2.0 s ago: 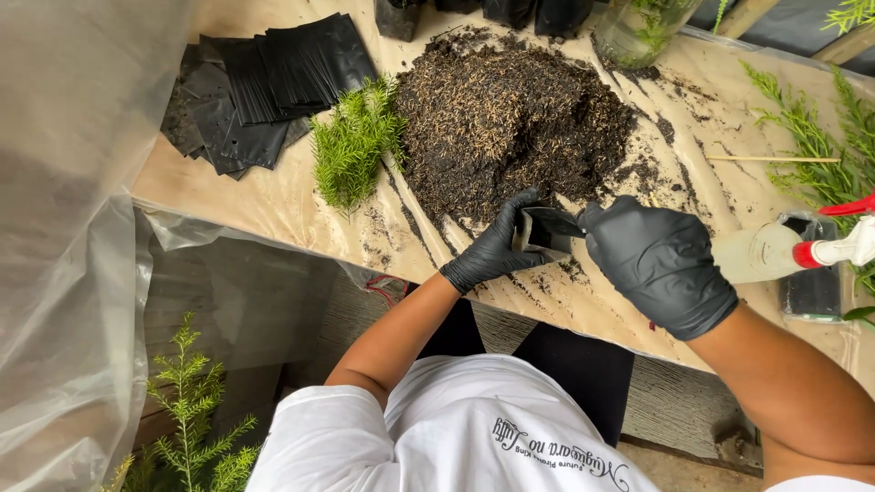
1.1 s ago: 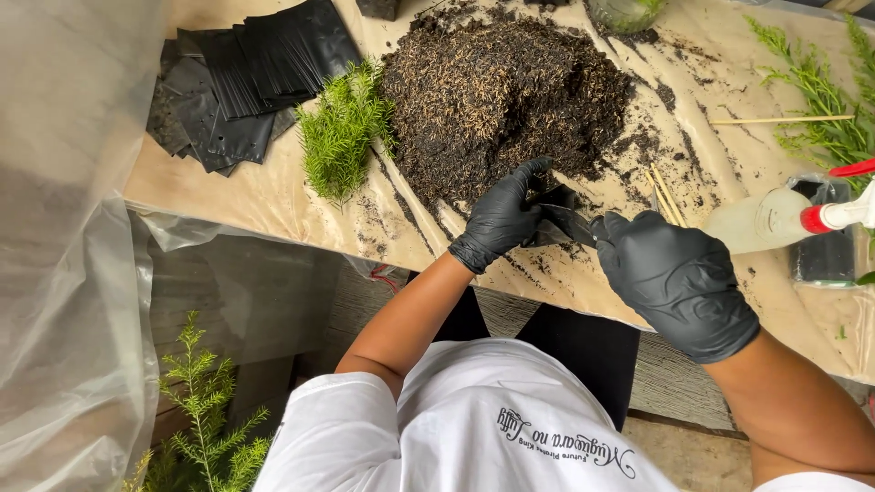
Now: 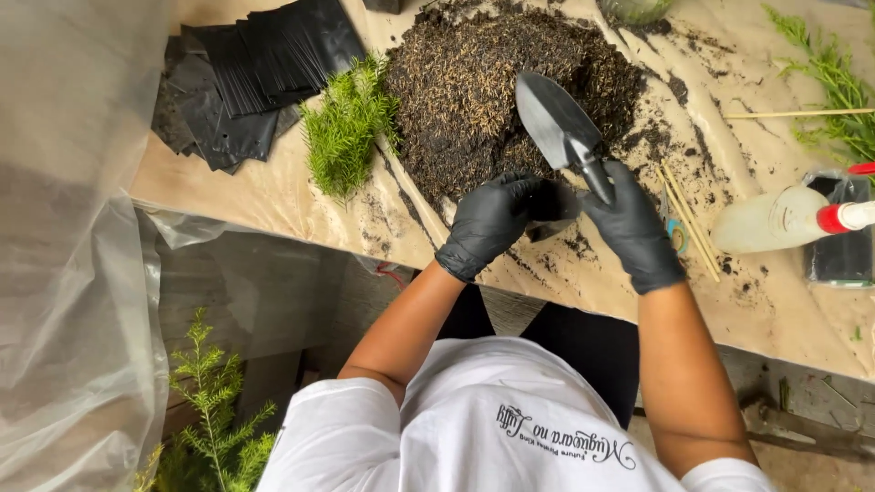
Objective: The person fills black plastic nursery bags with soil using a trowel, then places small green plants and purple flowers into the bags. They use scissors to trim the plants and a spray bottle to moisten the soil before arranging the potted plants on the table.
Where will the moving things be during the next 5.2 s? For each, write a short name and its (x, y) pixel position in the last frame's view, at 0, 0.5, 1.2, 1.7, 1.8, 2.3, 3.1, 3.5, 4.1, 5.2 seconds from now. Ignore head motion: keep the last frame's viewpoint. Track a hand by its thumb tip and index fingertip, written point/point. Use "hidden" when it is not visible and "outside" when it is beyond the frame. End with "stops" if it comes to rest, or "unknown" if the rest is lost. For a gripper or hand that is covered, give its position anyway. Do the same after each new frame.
black hand trowel: (563, 131) (623, 247) (589, 181) (628, 193) (630, 203) (617, 236) (670, 170) (609, 176) (609, 167) (574, 187)
open black plastic nursery bag: (551, 208) (541, 212) (548, 206) (557, 205) (555, 205) (559, 220) (532, 212) (535, 214) (544, 209) (535, 210)
left hand: (527, 212)/(544, 188) (506, 229)/(530, 189) (520, 210)/(544, 182) (526, 214)/(551, 193) (527, 215)/(554, 191) (543, 224)/(563, 191) (503, 223)/(516, 190) (505, 229)/(520, 191) (517, 223)/(534, 188) (508, 230)/(520, 194)
right hand: (579, 204)/(593, 174) (662, 272)/(650, 283) (608, 208)/(606, 203) (669, 226)/(655, 215) (674, 237)/(656, 227) (657, 253)/(656, 246) (702, 202)/(706, 208) (630, 198)/(630, 194) (638, 200)/(647, 180) (603, 207)/(602, 200)

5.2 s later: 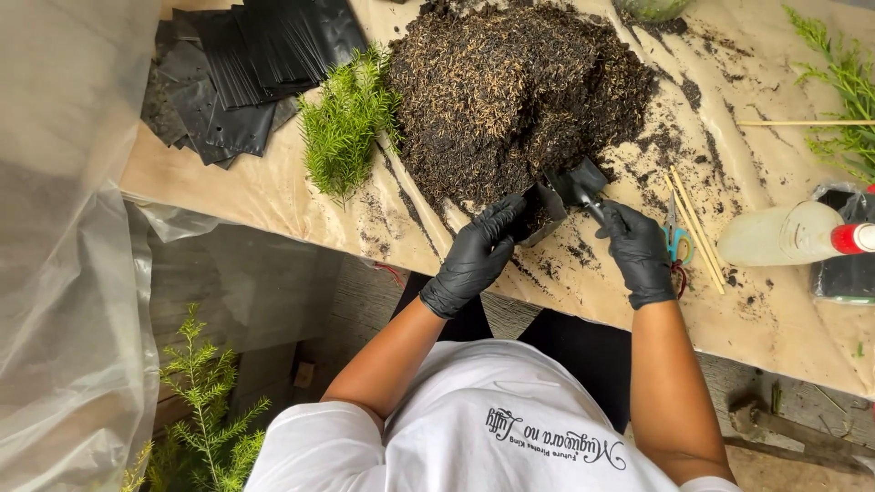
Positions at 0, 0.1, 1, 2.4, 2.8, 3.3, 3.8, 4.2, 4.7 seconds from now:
black hand trowel: (581, 187) (590, 188) (621, 242) (616, 195) (563, 136) (556, 141) (647, 166) (616, 174) (613, 210)
open black plastic nursery bag: (541, 213) (544, 213) (562, 213) (548, 216) (545, 215) (544, 212) (551, 214) (547, 221) (542, 221)
left hand: (512, 232)/(526, 196) (515, 230)/(527, 194) (543, 228)/(557, 190) (519, 229)/(520, 179) (517, 230)/(518, 178) (517, 220)/(512, 157) (518, 219)/(543, 195) (517, 221)/(535, 187) (510, 228)/(530, 197)
right hand: (611, 209)/(609, 201) (617, 212)/(617, 202) (677, 268)/(667, 254) (688, 223)/(675, 185) (560, 207)/(584, 200) (567, 205)/(578, 205) (647, 217)/(656, 212) (630, 201)/(635, 196) (642, 238)/(637, 241)

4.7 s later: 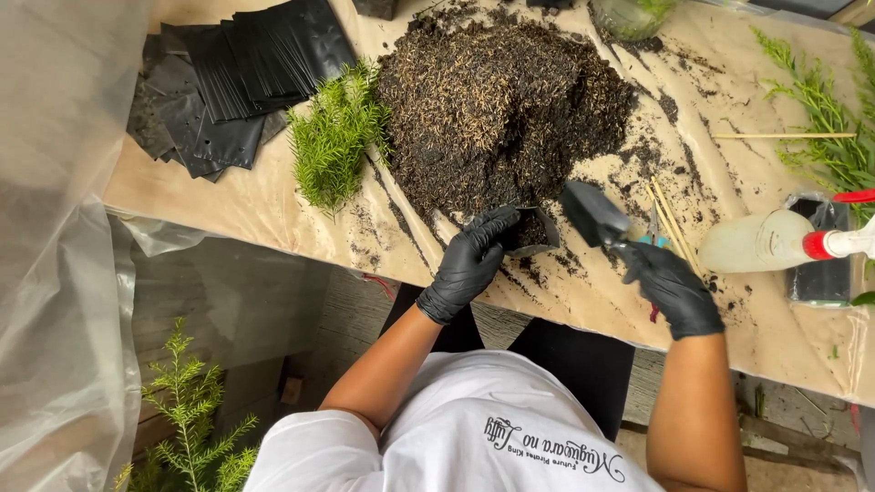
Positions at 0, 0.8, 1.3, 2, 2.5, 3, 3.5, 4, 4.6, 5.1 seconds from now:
black hand trowel: (599, 220) (606, 192) (612, 202) (598, 206) (614, 222) (605, 226) (609, 209) (565, 146) (570, 154) (565, 196)
open black plastic nursery bag: (530, 231) (546, 225) (543, 220) (540, 223) (542, 223) (546, 223) (542, 221) (536, 216) (542, 220) (541, 226)
left hand: (500, 238)/(519, 208) (518, 229)/(534, 200) (526, 225)/(530, 201) (528, 227)/(527, 192) (525, 223)/(515, 183) (534, 230)/(525, 189) (522, 232)/(520, 189) (511, 229)/(511, 193) (527, 234)/(518, 181) (549, 256)/(526, 181)
right hand: (627, 247)/(623, 250) (633, 224)/(625, 224) (647, 236)/(634, 245) (632, 238)/(619, 231) (673, 263)/(652, 233) (649, 233)/(647, 241) (650, 207)/(697, 237) (555, 212)/(569, 208) (565, 218)/(570, 211) (560, 231)/(574, 216)

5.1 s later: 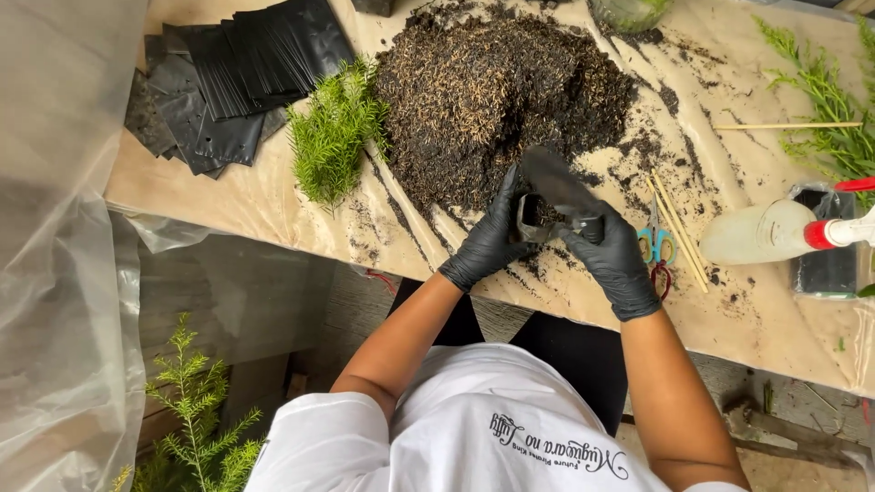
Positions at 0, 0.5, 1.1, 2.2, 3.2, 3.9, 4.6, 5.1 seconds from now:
black hand trowel: (561, 189) (508, 232) (609, 163) (611, 172) (621, 203) (603, 203) (586, 207) (616, 187)
left hand: (546, 249)/(522, 174) (504, 206)/(477, 182) (545, 236)/(531, 170) (527, 250)/(517, 179) (521, 251)/(516, 178) (513, 245)/(519, 165) stops
right hand: (556, 224)/(570, 209) (546, 230)/(549, 227) (568, 232)/(573, 222) (630, 205)/(621, 201) (667, 233)/(645, 220) (662, 211)/(636, 206) (633, 205)/(615, 195) (662, 221)/(659, 188)

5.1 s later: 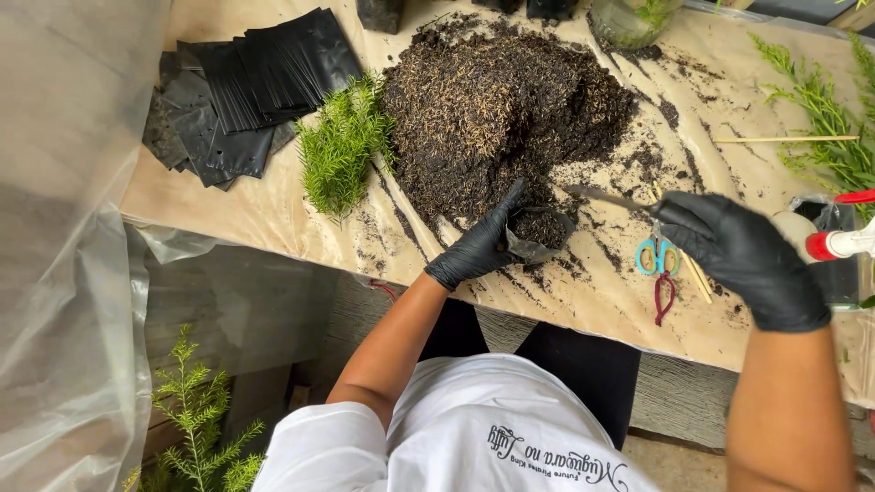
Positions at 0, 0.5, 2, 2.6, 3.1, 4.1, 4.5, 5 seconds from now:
black hand trowel: (615, 200) (575, 171) (538, 152) (563, 147) (582, 147) (624, 187) (594, 188) (618, 188)
left hand: (519, 257)/(523, 183) (538, 251)/(521, 179) (545, 269)/(550, 227) (530, 232)/(535, 203) (521, 223)/(515, 212) (532, 261)/(536, 201) (544, 265)/(550, 196) (540, 247)/(526, 186)
right hand: (661, 233)/(658, 200) (590, 231)/(578, 215) (549, 215)/(563, 206) (572, 218)/(581, 202) (576, 217)/(580, 214) (570, 257)/(584, 241) (542, 259)/(565, 231) (565, 251)/(579, 241)

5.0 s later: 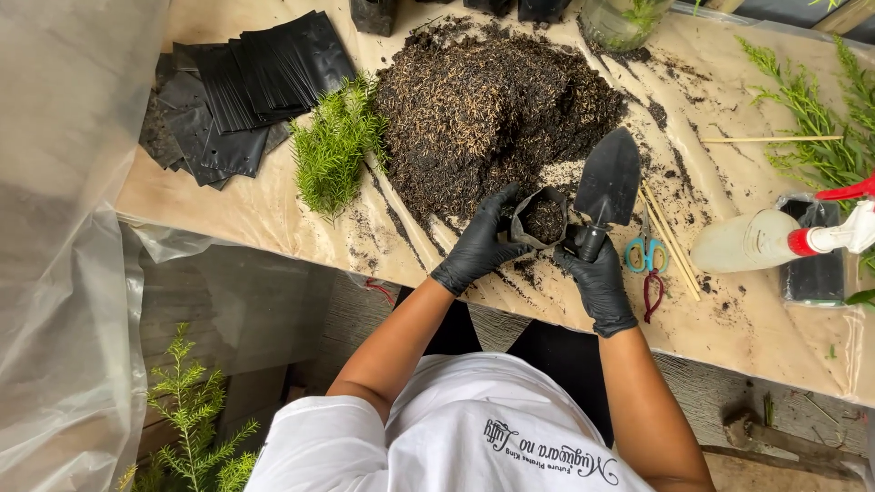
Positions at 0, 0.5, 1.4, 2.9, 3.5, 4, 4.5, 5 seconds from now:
black hand trowel: (607, 186) (608, 186) (507, 187) (519, 181) (601, 197) (654, 142) (619, 134) (611, 150)
left hand: (531, 244)/(516, 183) (526, 245)/(522, 191) (529, 253)/(526, 201) (551, 245)/(547, 190) (544, 253)/(541, 181) (545, 253)/(542, 188) stops
right hand: (556, 248)/(570, 238) (556, 246)/(569, 236) (545, 191)/(547, 196) (545, 217)/(550, 203) (555, 242)/(565, 238) (648, 176)/(660, 179) (620, 157)/(624, 168) (630, 188)/(646, 171)

